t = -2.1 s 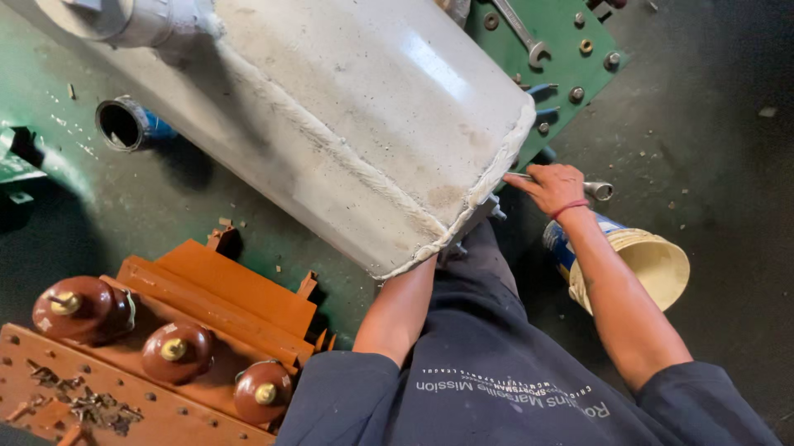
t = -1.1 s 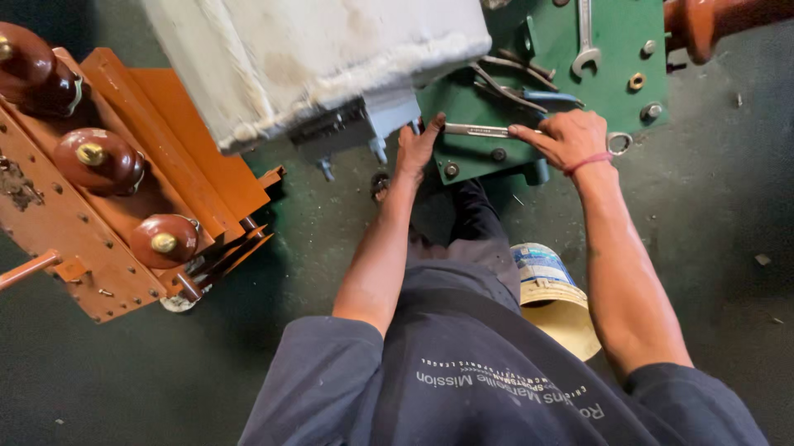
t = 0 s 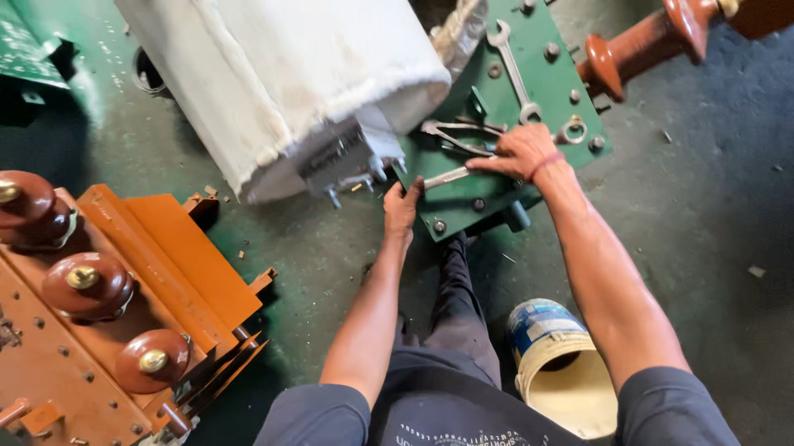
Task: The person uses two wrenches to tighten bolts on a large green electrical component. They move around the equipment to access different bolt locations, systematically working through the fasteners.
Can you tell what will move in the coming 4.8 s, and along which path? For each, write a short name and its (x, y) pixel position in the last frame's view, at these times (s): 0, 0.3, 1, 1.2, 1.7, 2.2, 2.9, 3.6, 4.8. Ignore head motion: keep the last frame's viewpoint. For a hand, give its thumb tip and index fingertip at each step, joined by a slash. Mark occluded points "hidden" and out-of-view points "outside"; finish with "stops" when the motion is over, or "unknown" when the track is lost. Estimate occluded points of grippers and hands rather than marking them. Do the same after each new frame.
long ring spanner: (502, 159) (503, 179) (505, 177) (498, 214) (502, 163) (498, 166) (498, 177) (423, 225) (277, 161)
open-ended wrench: hidden hidden hidden hidden hidden hidden hidden (404, 282) (273, 159)
left hand: (418, 179)/(419, 183) (419, 175)/(417, 179) (412, 170)/(410, 175) (413, 172)/(413, 177) (416, 178)/(418, 179) (412, 176)/(413, 181) (405, 170)/(406, 179) (370, 232)/(381, 237) unknown
right hand: (473, 172)/(516, 168) (480, 184)/(516, 191) (472, 172)/(511, 180) (465, 202)/(502, 209) (470, 176)/(512, 171) (465, 173)/(512, 172) (466, 180)/(497, 172) (419, 248)/(443, 238) (283, 174)/(296, 162)

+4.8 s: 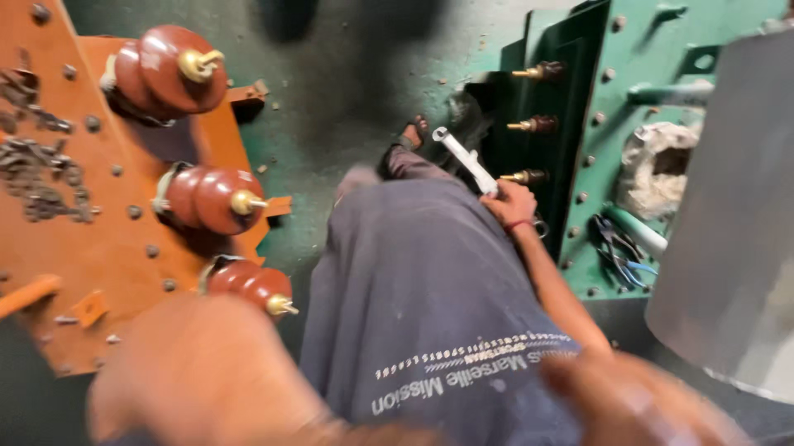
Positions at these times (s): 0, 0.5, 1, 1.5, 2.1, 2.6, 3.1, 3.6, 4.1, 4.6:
long ring spanner: (488, 182) (509, 116) outside (588, 49) (570, 23) outside (597, 13) outside outside outside
open-ended wrench: (484, 177) (503, 107) outside outside outside outside outside outside outside outside
right hand: (492, 199)/(505, 193) (489, 121)/(501, 134) outside/(524, 1) (603, 40)/(562, 64) (589, 21)/(546, 37) outside (611, 8)/(572, 6) outside outside outside

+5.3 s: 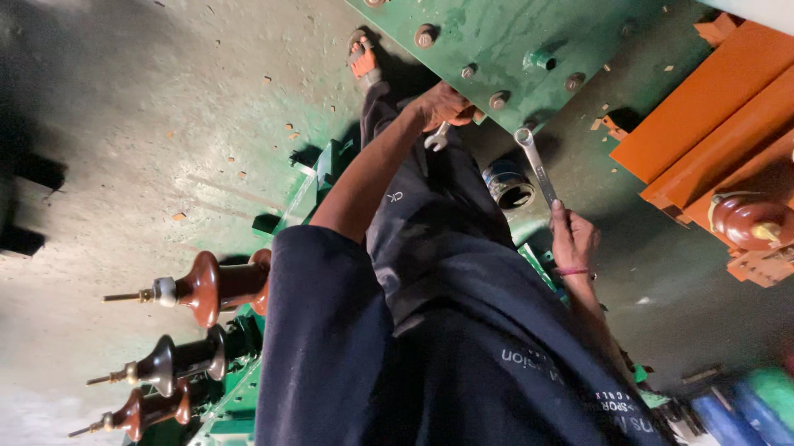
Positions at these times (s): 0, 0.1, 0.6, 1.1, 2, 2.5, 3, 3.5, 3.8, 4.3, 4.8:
long ring spanner: (552, 201) (550, 200) (552, 199) (480, 158) (510, 238) (527, 227) (536, 216) (508, 104) (502, 84) stops
open-ended wrench: (444, 128) (452, 133) (431, 143) (445, 147) (506, 230) (520, 222) (529, 209) (509, 96) (503, 80) stops
left hand: (478, 117)/(480, 111) (477, 116)/(484, 108) (460, 122)/(464, 130) (459, 130)/(467, 127) outside unknown
right hand: (556, 203)/(552, 229) (554, 202)/(551, 228) (555, 205)/(551, 234) (474, 191)/(477, 181) (494, 249)/(500, 259) (509, 243)/(517, 255) (517, 231)/(526, 243) (501, 129)/(523, 137) (489, 107)/(507, 110) stops

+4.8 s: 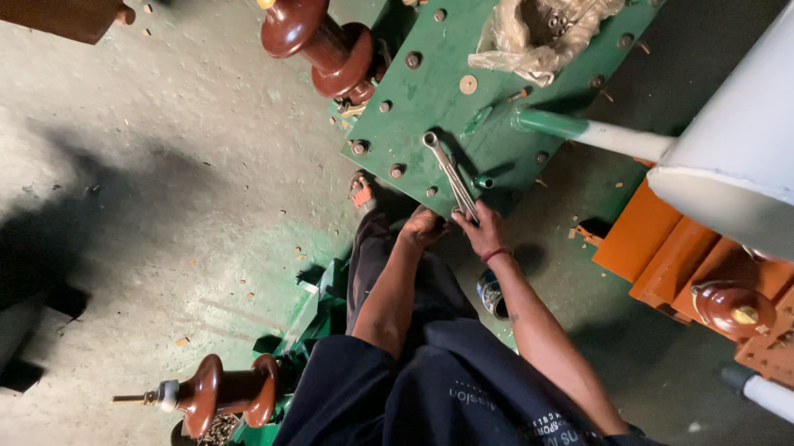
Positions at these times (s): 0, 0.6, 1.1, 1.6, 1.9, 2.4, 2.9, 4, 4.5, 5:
long ring spanner: (463, 196) (464, 197) (464, 195) (464, 192) (466, 194) (464, 191) (465, 197) (502, 268) (525, 258) (530, 210)
open-ended wrench: (459, 195) (460, 197) (460, 194) (461, 194) (462, 194) (459, 192) (460, 195) (424, 244) hidden hidden
left hand: (450, 207)/(450, 204) (448, 207)/(449, 203) (452, 204)/(454, 200) (448, 209)/(451, 204) (449, 217)/(450, 211) (449, 213)/(452, 211) (448, 210)/(449, 204) (444, 223)/(447, 215) (445, 214)/(450, 210) (461, 214)/(451, 210)
right hand: (454, 219)/(470, 220) (454, 216)/(469, 216) (453, 216)/(468, 216) (454, 215)/(471, 216) (454, 216)/(470, 217) (454, 217)/(474, 219) (456, 216)/(473, 219) (507, 277)/(505, 295) (524, 259)/(541, 273) (519, 220)/(541, 220)

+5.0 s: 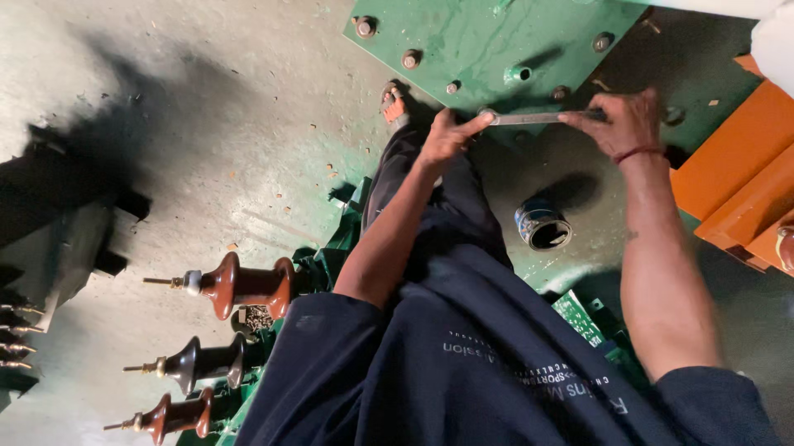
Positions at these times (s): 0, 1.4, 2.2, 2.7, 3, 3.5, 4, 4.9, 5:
long ring spanner: (577, 118) (497, 180) (505, 168) (550, 156) (529, 171) (540, 159) (584, 57) (536, 149) (561, 118)
left hand: (487, 118)/(477, 115) (489, 108)/(476, 106) (491, 106)/(475, 105) (493, 109)/(480, 106) (494, 107)/(480, 108) (494, 110)/(481, 112) (501, 110)/(478, 113) (491, 97)/(473, 106) (494, 100)/(472, 103)
right hand: (561, 131)/(590, 132) (513, 151)/(531, 135) (513, 147)/(530, 158) (526, 136)/(546, 154) (525, 140)/(541, 160) (524, 149)/(544, 168) (538, 101)/(584, 80) (533, 148)/(553, 165) (556, 124)/(579, 133)

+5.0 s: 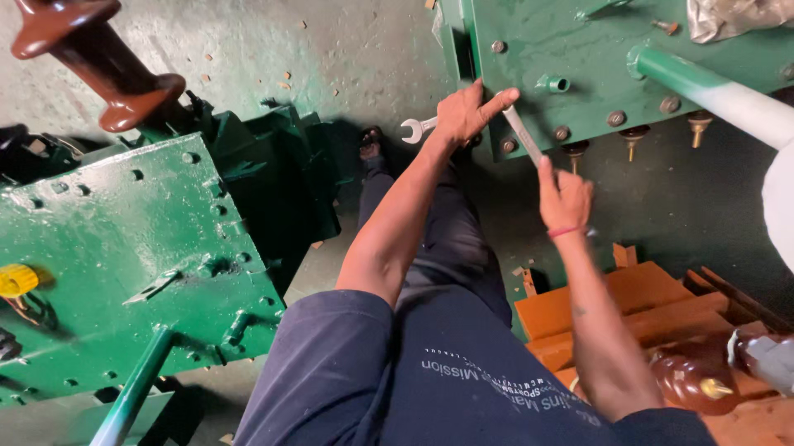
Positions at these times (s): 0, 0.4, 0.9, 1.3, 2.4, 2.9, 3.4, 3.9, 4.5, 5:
long ring spanner: (542, 164) (587, 138) (568, 172) (454, 185) (608, 128) (550, 169) (552, 169) (555, 169) (533, 169) (453, 167)
open-ended wrench: (447, 120) (452, 123) (446, 123) (449, 121) (449, 119) (449, 118) (447, 122) (446, 117) (428, 101) (449, 173)
left hand: (513, 100)/(484, 98) (518, 100)/(485, 103) (519, 98)/(482, 107) (519, 91)/(487, 108) (520, 89)/(483, 101) (525, 93)/(487, 100) (522, 88)/(490, 102) (509, 90)/(488, 93) (447, 96)/(447, 106) (458, 148)/(462, 158)
right hand: (538, 164)/(543, 189) (568, 148)/(596, 153) (553, 214)/(584, 210) (415, 223)/(425, 220) (631, 159)/(628, 155) (544, 227)/(560, 224) (391, 196)/(386, 185) (557, 192)/(570, 205) (528, 200)/(543, 218) (441, 201)/(468, 179)

